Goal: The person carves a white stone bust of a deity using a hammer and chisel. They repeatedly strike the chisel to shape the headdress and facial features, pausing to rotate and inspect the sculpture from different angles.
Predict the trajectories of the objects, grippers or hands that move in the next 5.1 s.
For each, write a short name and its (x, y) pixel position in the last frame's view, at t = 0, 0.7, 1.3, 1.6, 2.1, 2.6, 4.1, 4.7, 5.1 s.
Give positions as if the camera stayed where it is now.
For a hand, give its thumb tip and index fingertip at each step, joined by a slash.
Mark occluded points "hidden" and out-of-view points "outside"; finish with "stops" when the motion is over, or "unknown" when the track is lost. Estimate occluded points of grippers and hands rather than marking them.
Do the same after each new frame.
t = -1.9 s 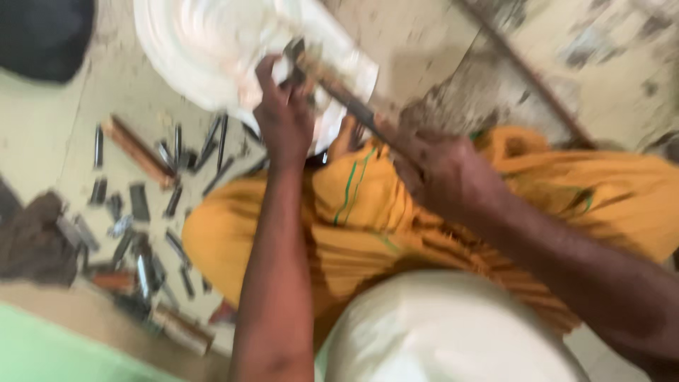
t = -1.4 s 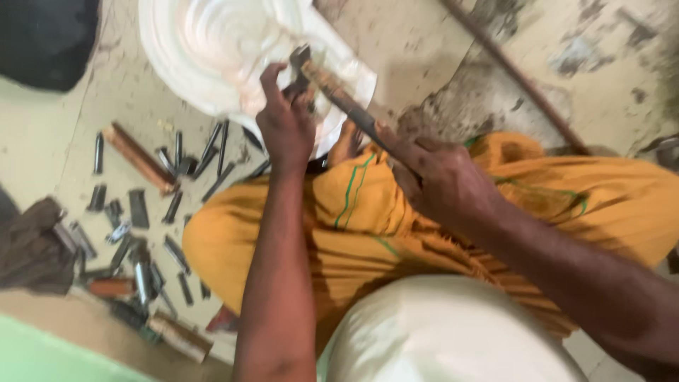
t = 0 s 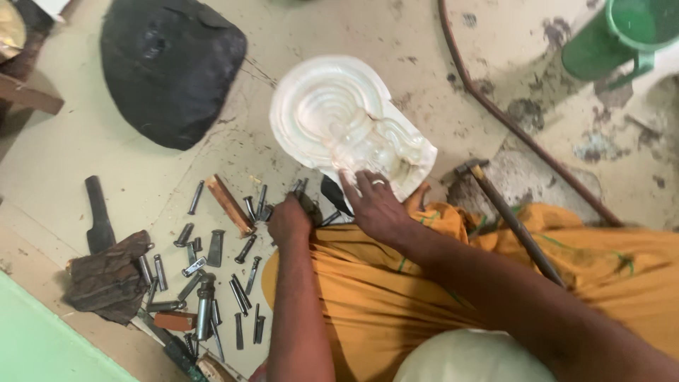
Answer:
white embossed deity face sculpture: (350, 129) (490, 150) (620, 255) (619, 267) (647, 251) (593, 234) (476, 237) (475, 235) (489, 245)
left hand: (298, 206)/(296, 201) (295, 215)/(343, 156) (362, 322)/(387, 219) (401, 336)/(392, 230) (425, 332)/(409, 283) (371, 315)/(398, 256) (368, 290)/(371, 241) (383, 307)/(370, 268) (401, 325)/(398, 324)
right hand: (360, 202)/(345, 164) (632, 226)/(583, 187) outside/(658, 222) outside outside outside/(669, 261) (664, 253)/(598, 252) (659, 252)/(573, 231) (671, 252)/(573, 230)

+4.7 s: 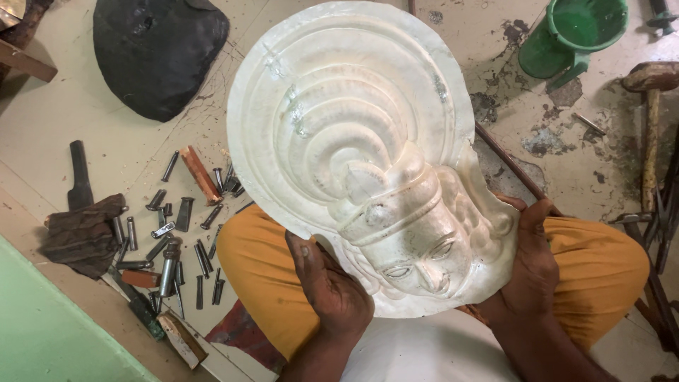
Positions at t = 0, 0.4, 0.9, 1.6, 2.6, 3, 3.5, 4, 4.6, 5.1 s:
white embossed deity face sculpture: (366, 170) (363, 171) (383, 192) (384, 190) (422, 178) (412, 176) (408, 205) (404, 214) (391, 193) (401, 166)
left hand: (315, 256)/(304, 221) (328, 268)/(312, 254) (322, 230)/(325, 211) (325, 213)/(318, 188) (322, 229)/(321, 174) (318, 220)/(320, 174) (332, 201)/(346, 185) (342, 202)/(351, 196) (327, 207)/(326, 179) (321, 223)/(301, 171)
right hand: (547, 205)/(482, 191) (551, 201)/(482, 190) (539, 207)/(472, 203) (491, 229)/(456, 219) (565, 249)/(506, 217) (563, 247)/(498, 214) (506, 246)/(492, 226) (466, 244)/(459, 221) (496, 227)/(465, 223) (510, 234)/(472, 207)

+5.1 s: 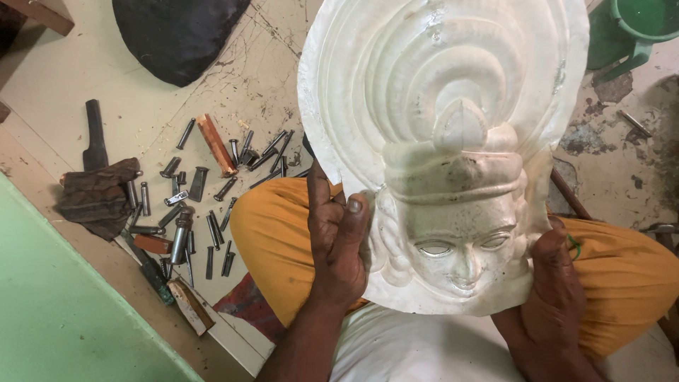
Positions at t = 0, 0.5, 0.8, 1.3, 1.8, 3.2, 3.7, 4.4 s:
white embossed deity face sculpture: (448, 149) (457, 155) (484, 150) (369, 169) (379, 164) (441, 153) (445, 148) (460, 150)
left hand: (360, 202)/(339, 146) (366, 194)/(355, 152) (369, 175)/(347, 144) (359, 158)/(355, 135) (360, 161)/(359, 132) (365, 193)/(347, 134) (373, 212)/(355, 138) (387, 213)/(367, 135)
right hand: (562, 231)/(515, 198) (584, 245)/(540, 228) (529, 268)/(575, 242) (506, 297)/(530, 251) (534, 280)/(589, 244) (499, 270)/(504, 220) (503, 280)/(503, 223) (510, 295)/(511, 225)

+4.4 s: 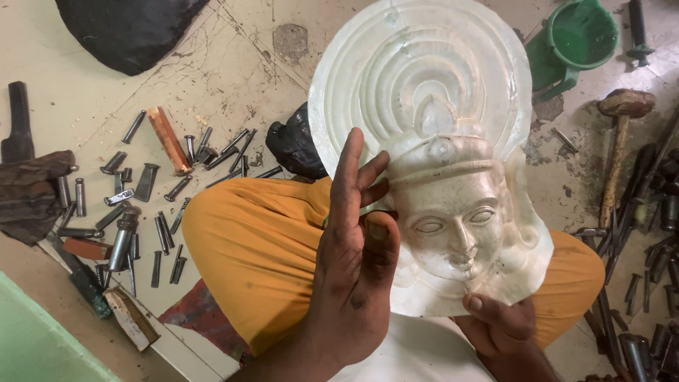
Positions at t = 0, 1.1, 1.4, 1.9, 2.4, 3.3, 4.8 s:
white embossed deity face sculpture: (435, 159) (441, 211) (439, 203) (454, 174) (463, 169) stops
left hand: (377, 219)/(349, 138) (399, 190)/(373, 140) (400, 200)/(368, 140) (398, 237)/(367, 141) (414, 259)/(368, 140) (407, 263)/(367, 140) (400, 262)/(360, 143)
right hand: (473, 300)/(473, 233) (494, 315)/(480, 246) (493, 310)/(491, 255) (502, 293)/(503, 236) (503, 289)/(503, 234) (504, 294)/(502, 241) (498, 287)/(496, 240)

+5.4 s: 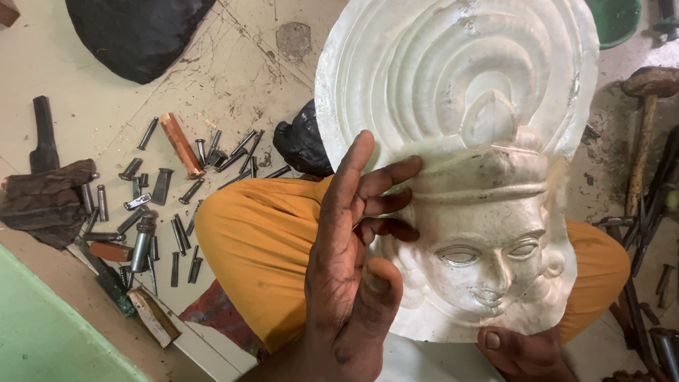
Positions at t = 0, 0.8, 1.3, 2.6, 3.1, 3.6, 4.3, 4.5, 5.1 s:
white embossed deity face sculpture: (469, 168) (344, 177) (337, 173) (346, 175) (339, 176) (403, 146) (445, 129) (442, 130) (426, 134)
left hand: (386, 264)/(359, 139) (346, 183)/(352, 164) (362, 150)/(367, 142) (344, 162)/(348, 155) (327, 178)/(329, 166) (353, 183)/(324, 133) (346, 176)/(354, 167) (342, 180)/(353, 160) (338, 176)/(361, 151)
right hand: (512, 285)/(509, 238) (432, 334)/(422, 279) (496, 265)/(499, 229) (447, 274)/(447, 239) (428, 296)/(426, 253) (458, 252)/(463, 196) (472, 250)/(479, 214) (471, 250)/(476, 215) (468, 247)/(473, 211)

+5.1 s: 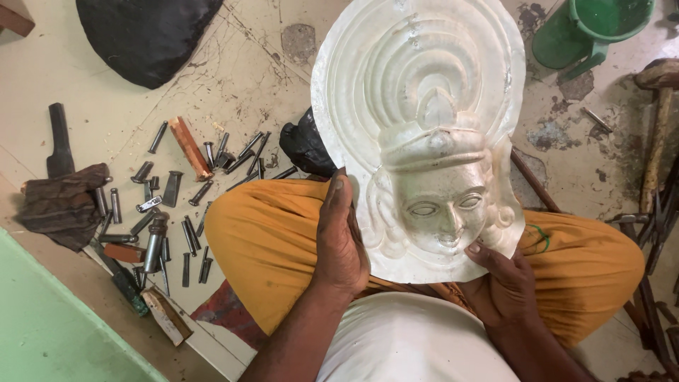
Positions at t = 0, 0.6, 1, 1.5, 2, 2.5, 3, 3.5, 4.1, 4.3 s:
white embossed deity face sculpture: (426, 138) (422, 137) (422, 137) (414, 163) (416, 193) (413, 187) (427, 152) (422, 146) (292, 244) (302, 260)
left hand: (338, 182)/(362, 157) (339, 183)/(364, 159) (339, 180)/(365, 158) (343, 178)/(371, 167) (357, 186)/(373, 184) (356, 185)/(368, 186) (361, 186)/(370, 162) (358, 192)/(342, 167) (237, 275)/(249, 245) (233, 282)/(240, 262)
right hand: (472, 249)/(476, 213) (472, 246)/(476, 208) (472, 245)/(476, 207) (473, 241)/(473, 206) (468, 240)/(461, 216) (466, 244)/(463, 215) (477, 253)/(488, 211) (481, 256)/(485, 219) (394, 288)/(364, 273) (403, 269)/(371, 265)

